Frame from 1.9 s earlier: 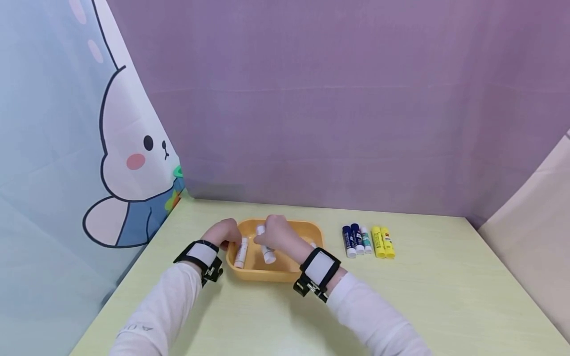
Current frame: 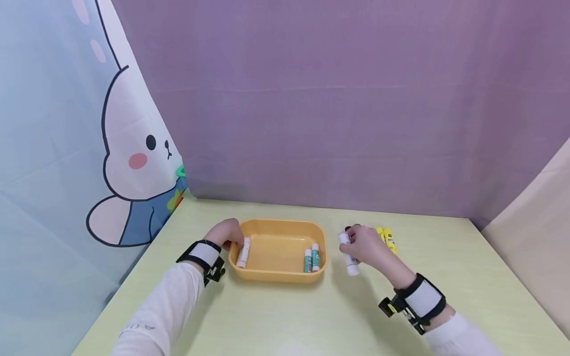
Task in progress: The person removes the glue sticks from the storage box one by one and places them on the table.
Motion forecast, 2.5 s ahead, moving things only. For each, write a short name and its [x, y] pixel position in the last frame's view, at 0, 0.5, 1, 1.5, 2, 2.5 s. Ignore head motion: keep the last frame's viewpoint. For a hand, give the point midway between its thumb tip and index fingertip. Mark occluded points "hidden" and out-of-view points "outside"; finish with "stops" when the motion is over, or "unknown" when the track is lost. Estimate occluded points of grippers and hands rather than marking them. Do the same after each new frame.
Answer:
white glue stick: [349, 254] [352, 266] [352, 273] [350, 275] stops
right hand: [342, 242] [346, 257] [347, 262] [346, 265] stops

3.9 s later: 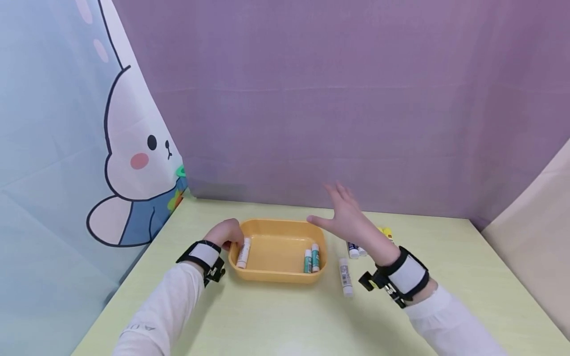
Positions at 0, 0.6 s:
right hand: [315, 201] [283, 204]

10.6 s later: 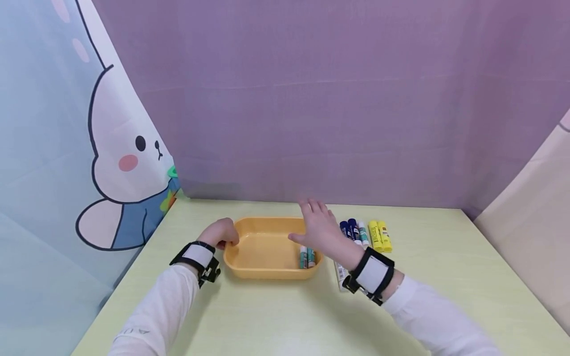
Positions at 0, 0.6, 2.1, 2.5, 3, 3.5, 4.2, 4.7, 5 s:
green and white glue stick: [304, 257] [304, 257] hidden hidden hidden [295, 253] [309, 239] [335, 237] [353, 241]
right hand: [292, 218] [288, 236] [292, 258] [291, 259] [290, 258] [289, 249] [303, 235] [328, 232] [347, 236]

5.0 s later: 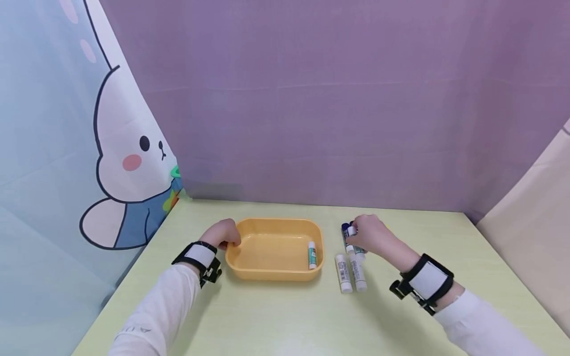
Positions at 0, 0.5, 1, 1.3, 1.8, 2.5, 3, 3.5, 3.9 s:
green and white glue stick: [356, 243] [370, 259] [370, 267] stops
right hand: [350, 238] [363, 251] [363, 261] [363, 262] [364, 264] [363, 264] [362, 262] [363, 247] [353, 216]

